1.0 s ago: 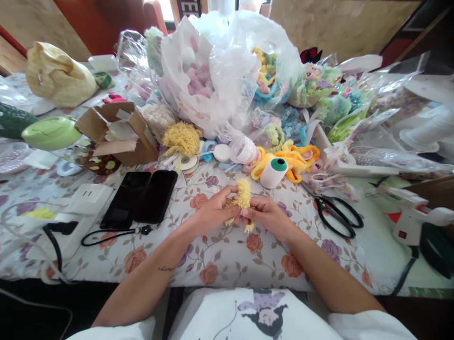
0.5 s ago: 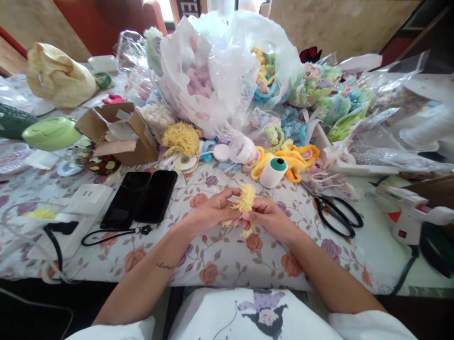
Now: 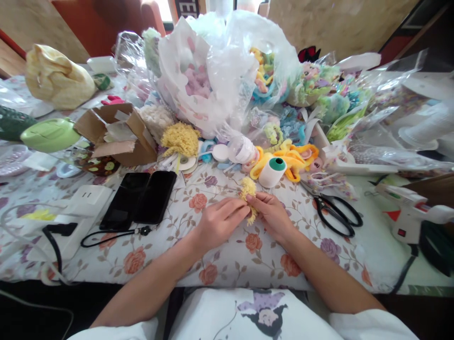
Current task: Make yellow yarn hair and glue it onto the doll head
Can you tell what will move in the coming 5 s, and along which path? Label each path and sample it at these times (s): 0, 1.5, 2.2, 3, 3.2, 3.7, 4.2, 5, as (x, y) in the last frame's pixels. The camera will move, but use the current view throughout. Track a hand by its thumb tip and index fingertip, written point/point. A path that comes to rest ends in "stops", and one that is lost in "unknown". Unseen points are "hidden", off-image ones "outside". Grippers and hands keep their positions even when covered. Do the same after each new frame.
small bundle of fluffy yellow yarn: (248, 193) (241, 195) (243, 196) (241, 194) (238, 192) (237, 189) (239, 192) (241, 194)
left hand: (242, 213)/(252, 211) (230, 205)/(237, 209) (232, 202)/(242, 202) (241, 201)/(241, 205) (239, 196)/(238, 197) (240, 196)/(237, 200) (240, 197)/(233, 204) (242, 199)/(238, 199)
right hand: (248, 197)/(246, 204) (242, 201)/(243, 196) (246, 197)/(245, 194) (244, 198)/(244, 195) (246, 198)/(244, 192) (248, 205)/(242, 203) (242, 215)/(235, 217) (242, 204)/(240, 203)

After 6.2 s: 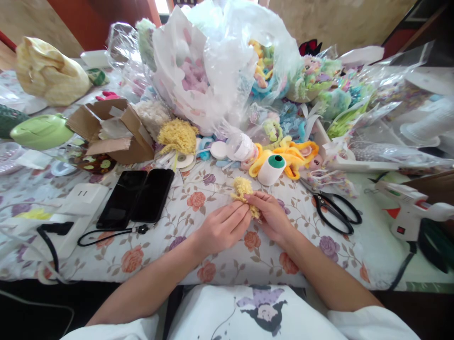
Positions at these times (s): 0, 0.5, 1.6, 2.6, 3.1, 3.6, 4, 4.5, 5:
small bundle of fluffy yellow yarn: (244, 192) (245, 190) (237, 189) (233, 188) (233, 186) (234, 189) (242, 191) (245, 189) (247, 186)
left hand: (244, 222)/(258, 218) (245, 220)/(253, 217) (237, 197)/(238, 200) (236, 193)/(234, 196) (238, 193)/(234, 195) (236, 193)/(232, 196) (242, 202)/(237, 202) (236, 200)/(239, 200) (242, 212)/(251, 210)
right hand: (245, 196)/(246, 200) (246, 195)/(247, 200) (243, 197)/(242, 194) (243, 202)/(240, 198) (241, 210)/(232, 202) (246, 197)/(244, 191) (240, 203)/(245, 211) (241, 199)/(241, 202) (245, 196)/(248, 198)

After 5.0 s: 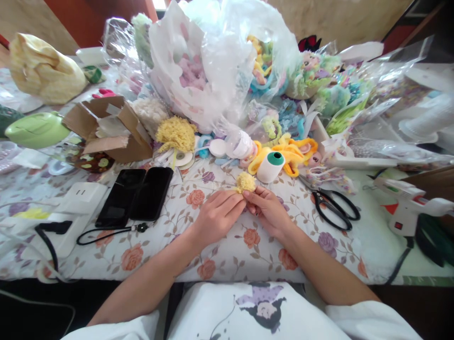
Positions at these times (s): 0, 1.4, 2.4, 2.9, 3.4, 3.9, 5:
small bundle of fluffy yellow yarn: (245, 183) (247, 183) (238, 184) (236, 185) (237, 183) (235, 187) (221, 194)
left hand: (241, 209)/(250, 207) (238, 195)/(230, 188) (234, 195)/(233, 198) (232, 196)/(232, 202) (238, 201)/(245, 196) (235, 200)/(239, 197) (208, 199)/(218, 185)
right hand: (244, 193)/(247, 195) (244, 192)/(245, 193) (242, 193)/(239, 197) (239, 195)/(241, 197) (244, 191)/(245, 195) (240, 196)/(237, 203) (249, 198)/(246, 205)

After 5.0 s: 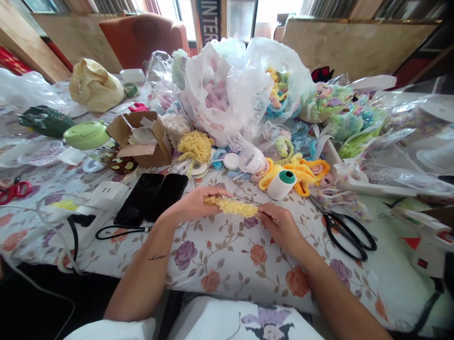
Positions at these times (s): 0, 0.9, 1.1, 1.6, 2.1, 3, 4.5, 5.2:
small bundle of fluffy yellow yarn: (233, 206) (236, 217) (234, 216) (232, 213) (232, 216) (230, 201) (240, 219) (237, 207)
left hand: (220, 210)/(230, 197) (249, 218)/(248, 220) (246, 221)/(245, 222) (247, 219)/(243, 217) (244, 221)/(242, 223) (234, 199)/(229, 200) (248, 220)/(243, 222) (238, 212)/(237, 213)
right hand: (259, 212)/(256, 219) (251, 219)/(247, 226) (251, 220)/(247, 226) (251, 227)/(244, 222) (251, 222)/(247, 228) (262, 221)/(258, 220) (251, 220)/(250, 221) (252, 220)/(248, 219)

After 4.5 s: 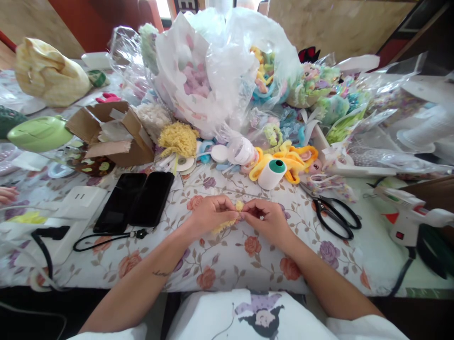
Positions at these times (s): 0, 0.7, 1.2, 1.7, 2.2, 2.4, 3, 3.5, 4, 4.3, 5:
small bundle of fluffy yellow yarn: (231, 213) (227, 202) (241, 223) (232, 219) (228, 208) (244, 229) (232, 213) (227, 204) (240, 222) (227, 199) (227, 197)
left hand: (240, 214)/(235, 216) (229, 207)/(228, 208) (239, 223)/(235, 222) (235, 223)/(238, 224) (230, 213)/(232, 215) (237, 229)/(234, 228) (231, 215)/(227, 213) (229, 207)/(224, 207) (237, 223)/(233, 220) (229, 200)/(226, 200) (226, 198)/(227, 196)
right hand: (242, 213)/(241, 215) (244, 213)/(239, 213) (245, 209)/(242, 212) (248, 212)/(241, 215) (247, 220)/(237, 220) (249, 213)/(241, 217) (244, 219)/(237, 223) (243, 219)/(237, 224) (245, 214)/(242, 221) (243, 221)/(236, 224) (247, 227)/(234, 229)

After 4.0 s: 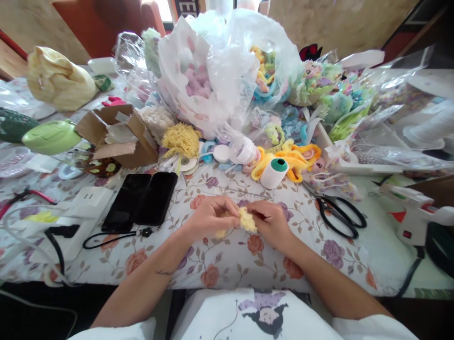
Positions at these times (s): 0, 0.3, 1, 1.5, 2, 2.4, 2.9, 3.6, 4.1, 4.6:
small bundle of fluffy yellow yarn: (243, 220) (229, 197) (229, 196) (223, 192) (231, 202) (233, 202) (221, 197) (237, 205) (238, 205) (228, 198)
left hand: (240, 221)/(235, 218) (232, 199)/(229, 199) (228, 197)/(230, 195) (225, 193)/(223, 197) (231, 207)/(232, 210) (232, 208)/(232, 211) (225, 192)/(219, 195) (237, 211)/(233, 212) (238, 207)/(233, 209) (231, 197)/(223, 199)
right hand: (247, 213)/(244, 219) (245, 220)/(239, 222) (249, 226)/(237, 227) (249, 217)/(242, 220) (249, 209)/(245, 205) (257, 203)/(251, 202) (316, 195)/(314, 197) (238, 211)/(236, 203) (245, 200)/(249, 205) (249, 194)/(243, 184)

